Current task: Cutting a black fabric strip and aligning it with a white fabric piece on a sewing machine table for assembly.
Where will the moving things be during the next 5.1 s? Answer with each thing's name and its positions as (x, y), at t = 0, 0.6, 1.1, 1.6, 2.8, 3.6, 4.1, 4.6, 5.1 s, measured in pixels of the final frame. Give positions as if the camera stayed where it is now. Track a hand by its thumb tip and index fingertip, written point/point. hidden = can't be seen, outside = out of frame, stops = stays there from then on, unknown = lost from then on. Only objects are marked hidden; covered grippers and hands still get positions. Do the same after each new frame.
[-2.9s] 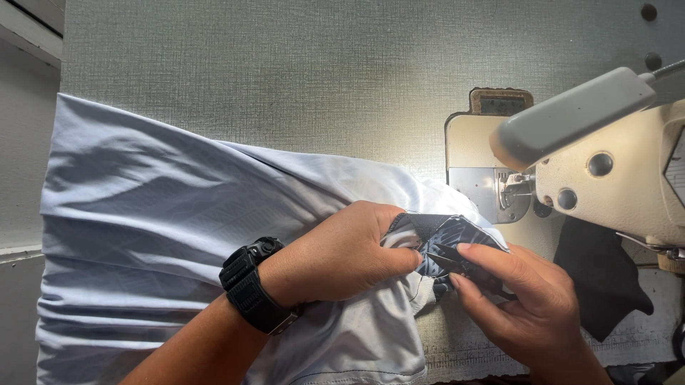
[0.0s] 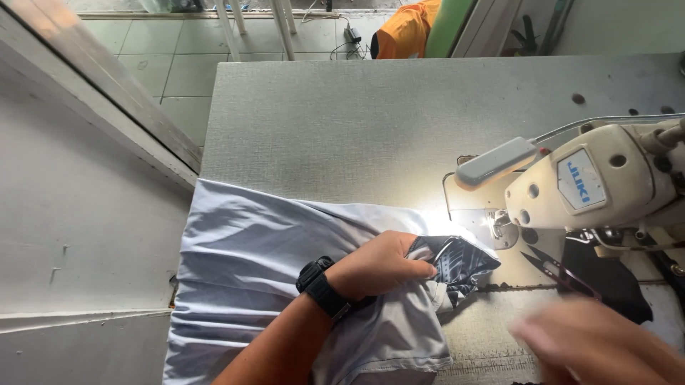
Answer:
white fabric garment: (294, 273) (299, 271) (300, 267) (301, 266) (350, 317) (349, 315) (359, 311) (359, 322) (354, 319)
black rounded fabric strip: hidden hidden hidden hidden (436, 339) (436, 340) (445, 339) (446, 372) (441, 369)
red thread snips: (561, 274) (561, 274) (561, 274) (561, 274) (564, 271) (594, 299) (621, 315) (569, 354) (515, 351)
left hand: (434, 273)/(413, 270) (432, 274)/(422, 278) (436, 276)/(418, 275) (435, 278)/(417, 276) (460, 359)/(465, 343) (460, 347)/(467, 342) (461, 357)/(478, 341) outside/(486, 384) outside/(491, 370)
right hand: outside/(512, 316) (450, 267)/(456, 287) (446, 279)/(446, 272) (451, 272)/(458, 288) (572, 298)/(575, 277) (596, 304)/(595, 295) (627, 319)/(621, 293) (582, 361)/(560, 335) (508, 371)/(496, 328)

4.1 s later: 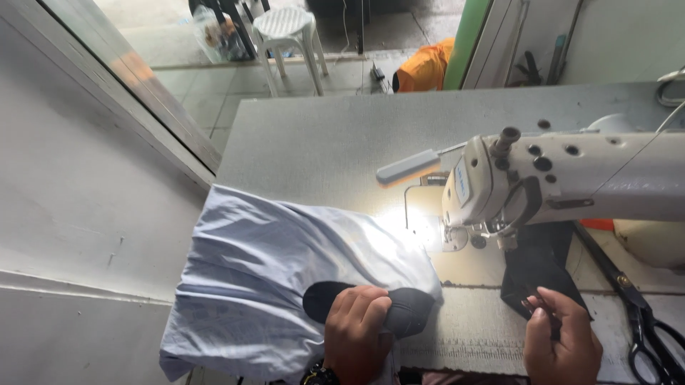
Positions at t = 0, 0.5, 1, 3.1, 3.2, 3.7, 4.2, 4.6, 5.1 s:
white fabric garment: (294, 276) (295, 285) (302, 291) (304, 289) (304, 289) (309, 282) (311, 282) (304, 283) (308, 272)
black rounded fabric strip: (362, 306) (360, 332) (367, 339) (376, 346) (377, 344) (386, 312) (383, 311) (383, 321) (377, 315)
red thread snips: (541, 310) (476, 335) (439, 334) hidden hidden (466, 346) (451, 329) (438, 327) (440, 328)
left hand: (375, 323)/(386, 309) (379, 346)/(391, 347) (400, 357)/(407, 342) (406, 361)/(409, 353) (409, 359)/(410, 350) (406, 314)/(421, 318) (407, 315)/(420, 320) (402, 322)/(413, 331) (404, 317)/(412, 308)
right hand: (545, 313)/(543, 290) (486, 340)/(474, 319) (431, 351)/(428, 314) outside outside (461, 362)/(466, 339) (440, 329)/(439, 304) (432, 336)/(427, 307) (440, 342)/(434, 311)

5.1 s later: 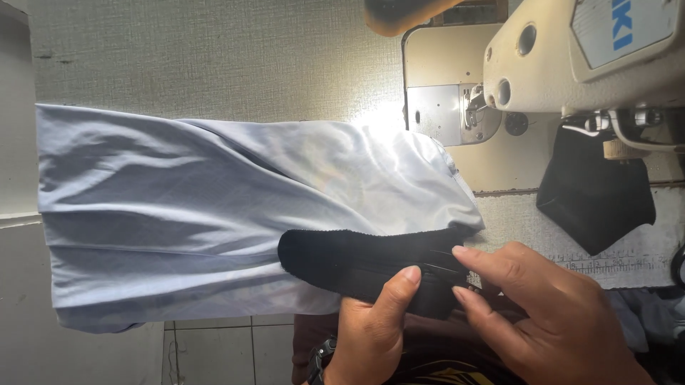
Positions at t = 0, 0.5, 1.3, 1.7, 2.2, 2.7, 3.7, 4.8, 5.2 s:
white fabric garment: (246, 212) (249, 209) (250, 215) (260, 214) (261, 218) (259, 218) (247, 223) stops
red thread snips: (467, 278) (472, 276) (465, 279) (476, 282) (483, 281) (476, 267) (464, 286) (474, 280) (464, 292)
left hand: (414, 269)/(424, 249) (415, 268)/(420, 252) (413, 266)/(424, 244) (416, 256)/(418, 247) (414, 254)/(410, 232) (417, 253)/(411, 233) (417, 269)/(434, 273) (419, 272)/(433, 265) (418, 271)/(430, 275)
right hand: (464, 294)/(458, 253) (469, 292)/(465, 254) (459, 295)/(452, 254) (471, 279)/(458, 255) (464, 282)/(465, 252) (463, 280)/(472, 263) (461, 297)/(464, 287) (455, 301)/(467, 263) (453, 300)/(451, 274)

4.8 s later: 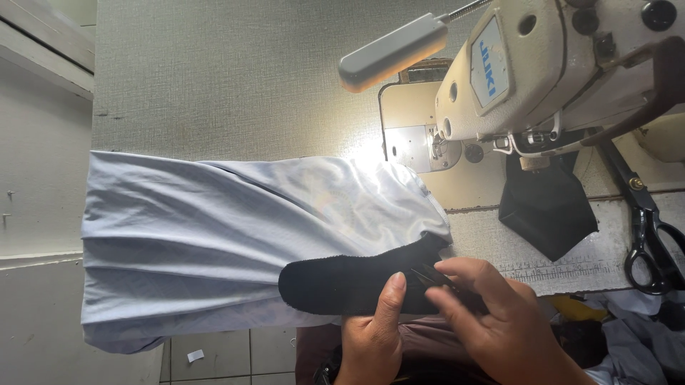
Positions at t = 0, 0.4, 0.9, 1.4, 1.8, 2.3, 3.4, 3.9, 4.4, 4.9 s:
right hand: (433, 304)/(440, 270) (428, 299)/(424, 275) (431, 298)/(429, 266) (431, 301)/(429, 267) (431, 301)/(431, 265) (429, 301)/(430, 265) (429, 298)/(432, 267) (430, 296)/(439, 262) (428, 301)/(431, 267) (437, 290)/(443, 250)

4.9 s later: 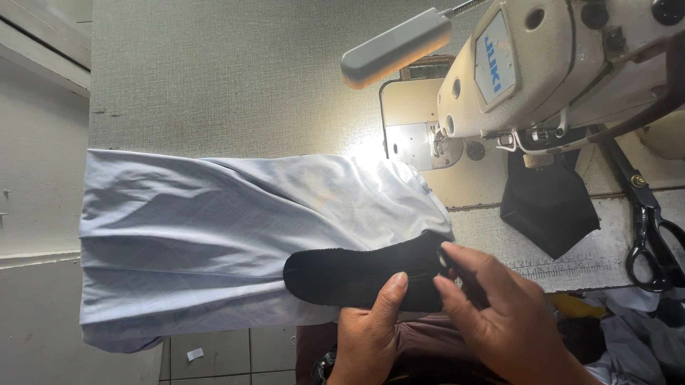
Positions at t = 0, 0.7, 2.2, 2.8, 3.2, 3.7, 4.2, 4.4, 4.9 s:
white fabric garment: (257, 237) (257, 244) (261, 244) (259, 247) (256, 247) (256, 238) (261, 243) (261, 254) (254, 268)
black rounded fabric strip: (364, 276) (361, 278) (366, 272) (363, 275) (363, 273) (355, 259) (361, 250) (361, 256) (411, 278)
red thread snips: (456, 276) (474, 205) stops
left hand: (401, 274)/(413, 265) (405, 273)/(400, 309) (407, 268)/(375, 320) (404, 269)/(404, 286) (402, 269)/(407, 272) (393, 261)/(360, 322) (426, 336)/(409, 312) (453, 314)/(412, 272) (379, 270)/(394, 259)
right hand: (442, 288)/(448, 248) (431, 269)/(423, 276) (456, 271)/(439, 253) (446, 280)/(443, 286) (442, 292)/(449, 304) (480, 251)/(469, 239) (445, 253)/(428, 229) (440, 248)/(425, 240) (427, 252)/(412, 240)

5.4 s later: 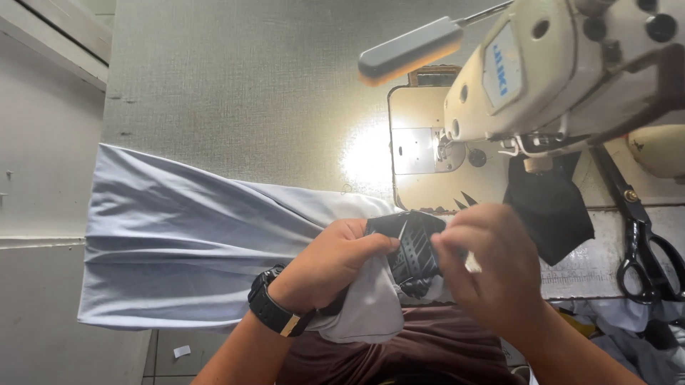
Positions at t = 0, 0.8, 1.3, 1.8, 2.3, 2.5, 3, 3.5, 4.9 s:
white fabric garment: (244, 250) (245, 238) (244, 241) (242, 244) (244, 247) (245, 248) (246, 246) (262, 246) (265, 242)
black rounded fabric strip: (391, 230) (393, 215) (394, 220) (394, 224) (401, 245) (405, 248) (407, 274) (386, 286) (385, 285)
left hand: (400, 243)/(384, 260) (400, 234)/(378, 242) (403, 239)/(387, 247) (402, 240)/(390, 253) (414, 275)/(404, 271) (410, 271)/(396, 272) (419, 288)/(414, 278) (416, 301)/(427, 303) (401, 303)/(416, 302)
right hand: (436, 243)/(441, 236) (415, 243)/(418, 248) (423, 239)/(414, 245) (450, 241)/(448, 243) (432, 261)/(432, 267) (436, 267)/(449, 280) (449, 270)/(447, 245) (484, 302)/(477, 301) (459, 279)/(466, 276)

